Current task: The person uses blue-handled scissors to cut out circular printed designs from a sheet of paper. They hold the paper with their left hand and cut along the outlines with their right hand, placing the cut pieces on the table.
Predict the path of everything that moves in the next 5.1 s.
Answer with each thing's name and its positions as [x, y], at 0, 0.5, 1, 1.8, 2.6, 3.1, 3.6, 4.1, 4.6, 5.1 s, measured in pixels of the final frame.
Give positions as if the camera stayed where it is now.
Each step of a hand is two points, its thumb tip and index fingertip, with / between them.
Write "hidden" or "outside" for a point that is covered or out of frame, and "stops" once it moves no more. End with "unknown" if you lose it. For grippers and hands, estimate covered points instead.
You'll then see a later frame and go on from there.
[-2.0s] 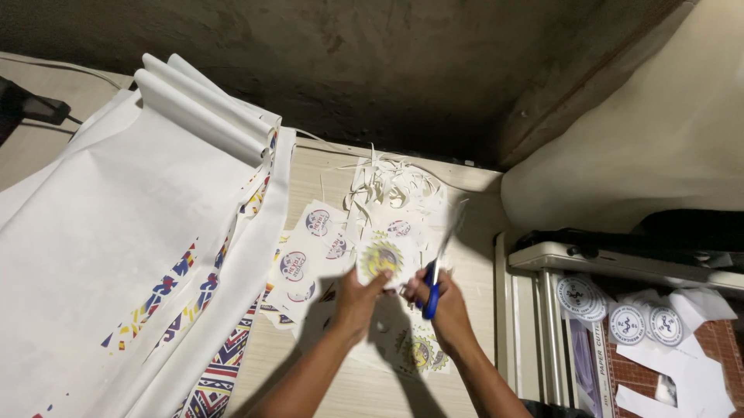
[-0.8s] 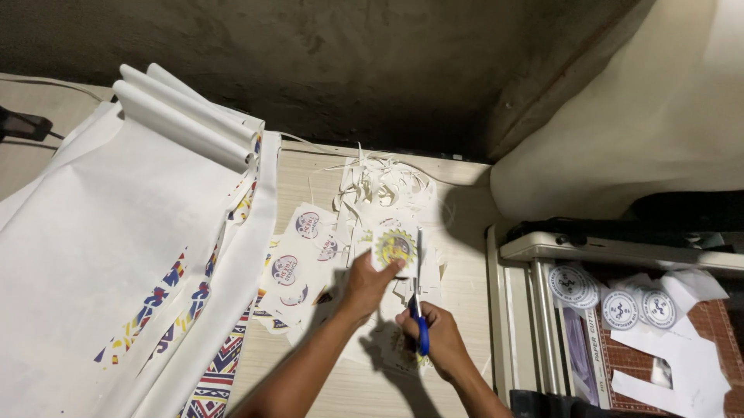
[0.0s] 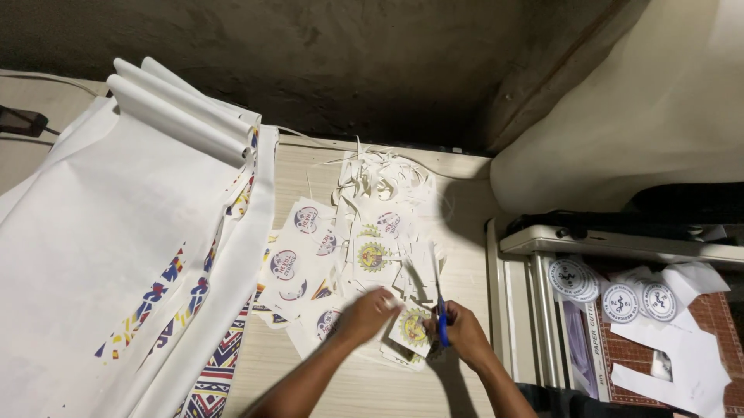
blue-handled scissors: [439, 302] [424, 290] [419, 292] [431, 239] [396, 287] [406, 294] [431, 307] [461, 277] [456, 296] [421, 281]
paper piece with yellow sun logo: [372, 257] [372, 257] [371, 253] [386, 263] [366, 228] [380, 233] [407, 261] [416, 311] [407, 338] [407, 338]
left hand: [404, 318]/[394, 312] [370, 267]/[345, 253] [369, 266]/[350, 256] [392, 276]/[389, 269] [376, 241]/[372, 231] [387, 248]/[384, 241] [413, 277]/[407, 267] [408, 307]/[412, 306] [379, 278]/[370, 259] [374, 268]/[358, 237]
right hand: [425, 321]/[433, 321] [410, 316]/[422, 309] [407, 320]/[418, 312] [406, 259]/[416, 259] [380, 313]/[384, 310] [389, 314]/[394, 318] [415, 318]/[415, 323] [436, 295]/[440, 293] [436, 310]/[440, 313] [407, 301]/[411, 300]

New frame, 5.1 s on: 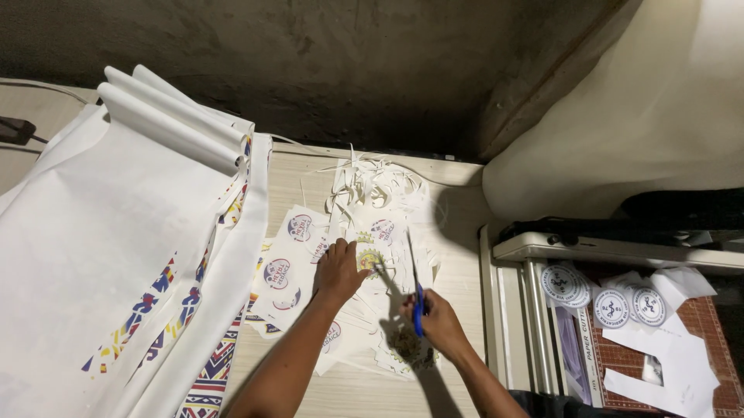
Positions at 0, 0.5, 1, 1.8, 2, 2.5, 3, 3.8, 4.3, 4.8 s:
blue-handled scissors: [416, 288] [401, 256] [419, 237] [424, 240] [397, 300] [387, 293] [391, 294] [413, 300] [426, 307] [433, 302]
paper piece with yellow sun logo: [370, 262] [368, 260] [377, 258] [361, 254] [339, 234] [355, 232] [361, 232] [391, 248] [406, 268] [408, 332]
left hand: [369, 275]/[353, 244] [369, 274]/[358, 255] [370, 253]/[368, 223] [365, 269]/[360, 274] [346, 245]/[348, 246] [362, 242]/[366, 249] [367, 240]/[371, 247] [395, 258]/[396, 264] [409, 276]/[409, 277] [380, 299]/[369, 292]
right hand: [402, 307]/[406, 307] [386, 279]/[395, 276] [396, 259]/[406, 248] [396, 264]/[411, 255] [381, 325]/[392, 319] [369, 324]/[376, 318] [374, 324]/[379, 318] [394, 321]/[398, 324] [412, 319]/[411, 325] [419, 323]/[427, 326]

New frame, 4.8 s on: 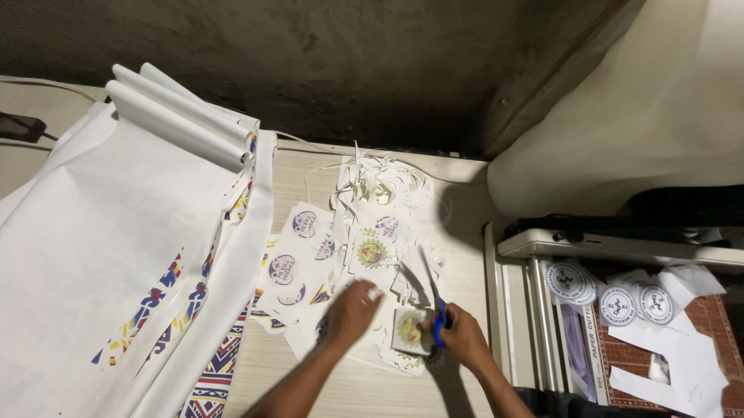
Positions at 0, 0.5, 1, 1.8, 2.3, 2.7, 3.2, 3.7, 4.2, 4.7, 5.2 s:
blue-handled scissors: [437, 300] [425, 304] [440, 253] [392, 305] [396, 294] [404, 295] [426, 300] [448, 303] [431, 308] [419, 309] [396, 317]
paper piece with yellow sun logo: [371, 253] [371, 251] [400, 263] [359, 230] [366, 232] [377, 233] [407, 256] [407, 299] [405, 338] [405, 338] hidden
paper piece with yellow sun logo: hidden hidden [371, 261] [371, 261] [371, 261] [371, 261] [371, 261] [371, 261] [371, 261] [369, 262] [347, 240]
left hand: [383, 297]/[372, 289] [366, 265]/[350, 259] [390, 277]/[381, 275] [368, 240]/[366, 235] [375, 243]/[369, 238] [386, 244]/[381, 243] [414, 268]/[412, 267] [407, 313]/[388, 289] [370, 271]/[348, 255] [365, 266]/[353, 256] [362, 256]/[364, 251]
right hand: [423, 320]/[431, 323] [410, 330]/[425, 327] [413, 269]/[420, 272] [374, 334]/[379, 328] [377, 320]/[382, 317] [386, 318]/[392, 322] [409, 319]/[411, 323] [432, 311]/[430, 323] [414, 318]/[419, 328] [403, 326]/[410, 331] [379, 338]/[385, 340]

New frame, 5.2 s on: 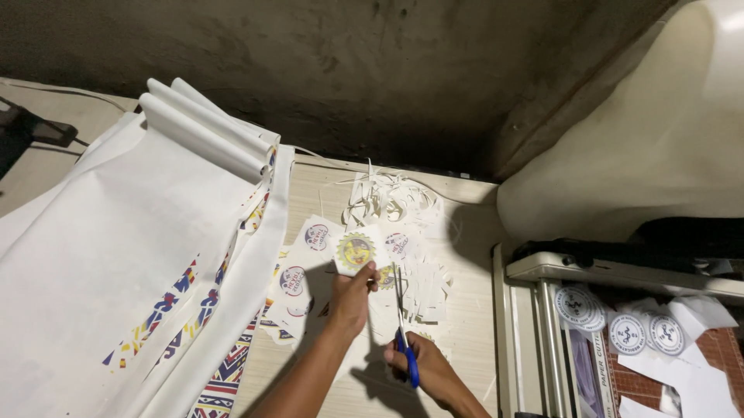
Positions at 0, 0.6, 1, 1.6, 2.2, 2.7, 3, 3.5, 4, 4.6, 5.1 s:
blue-handled scissors: [402, 330] [402, 318] [405, 319] [428, 316] [446, 305] [427, 307] [424, 307] [422, 312] [421, 314] [392, 328] [399, 316]
paper piece with yellow sun logo: [357, 251] [370, 257] [378, 255] [411, 271] [415, 339] [409, 358] [409, 358] [409, 358] [409, 358] hidden hidden
paper piece with yellow sun logo: [385, 278] [385, 278] [385, 278] [385, 278] [385, 278] [385, 278] [385, 278] [382, 269] [370, 257] [365, 245] [377, 253]
left hand: [371, 267]/[372, 262] [386, 274]/[386, 264] [391, 273]/[390, 262] [419, 291]/[417, 289] [403, 335]/[398, 330] [381, 286]/[359, 270] [377, 283]/[363, 270] [377, 282]/[365, 263] [364, 268]/[360, 260] [374, 260]/[376, 261] [385, 270]/[381, 260]
right hand: [385, 350]/[391, 353] [385, 344]/[390, 343] [389, 340]/[395, 347] [410, 331]/[414, 338] [435, 325]/[439, 325] [415, 332]/[424, 330] [411, 328]/[419, 327] [407, 336]/[418, 336] [403, 334]/[416, 336] [375, 353]/[378, 350] [380, 339]/[385, 340]

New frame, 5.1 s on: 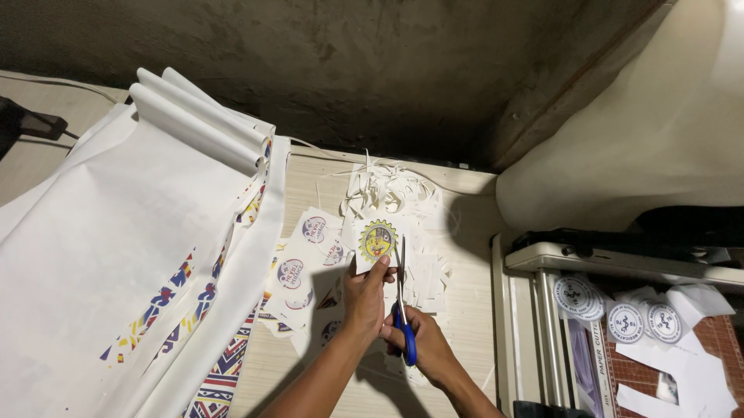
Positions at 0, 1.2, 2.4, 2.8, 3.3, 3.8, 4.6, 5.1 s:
blue-handled scissors: [400, 304] [432, 317] [412, 284] [420, 286] [422, 290] [422, 275] [407, 223] [401, 224]
paper piece with yellow sun logo: [378, 242] [411, 269] [407, 331] stops
left hand: [385, 258]/[381, 249] [417, 288]/[408, 277] [375, 279]/[357, 267] [370, 272]/[360, 263] [375, 276]/[363, 265] [363, 259]/[361, 258] [370, 266]/[366, 261] [381, 259]/[363, 235]
right hand: [381, 328]/[385, 328] [420, 324]/[416, 330] [397, 303]/[407, 305] [404, 305]/[411, 307] [404, 309]/[412, 311] [402, 291]/[410, 291] [416, 253]/[416, 232] [398, 249]/[399, 241]

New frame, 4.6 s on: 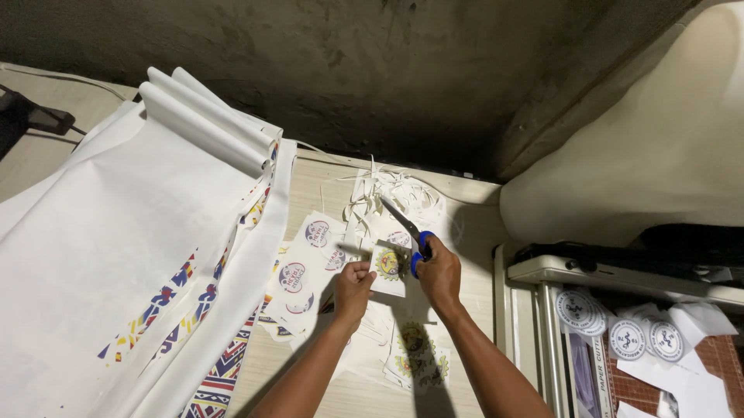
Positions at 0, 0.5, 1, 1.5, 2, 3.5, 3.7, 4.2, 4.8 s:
blue-handled scissors: [414, 232] [408, 233] [385, 230] [397, 321] [400, 309] [448, 328] [439, 330] [435, 304] [425, 249]
paper piece with yellow sun logo: [389, 266] [390, 261] [397, 282] [356, 247] [371, 247] [412, 345] stops
paper piece with yellow sun logo: hidden hidden hidden hidden hidden [384, 268] [384, 268] [394, 266] [364, 261]
left hand: [375, 274]/[370, 268] [386, 267]/[370, 242] [394, 292]/[390, 286] [358, 251]/[359, 247] [378, 250]/[381, 248] [380, 285]/[365, 272] [381, 281]/[360, 268] [385, 275]/[382, 273] [375, 278]/[372, 271]
right hand: [422, 262]/[422, 241] [405, 258]/[405, 249] [385, 258]/[390, 250] [382, 345]/[391, 341] [383, 333]/[388, 335] [427, 348]/[443, 353] [422, 348]/[436, 350] [411, 320]/[418, 320] [397, 275]/[413, 266]

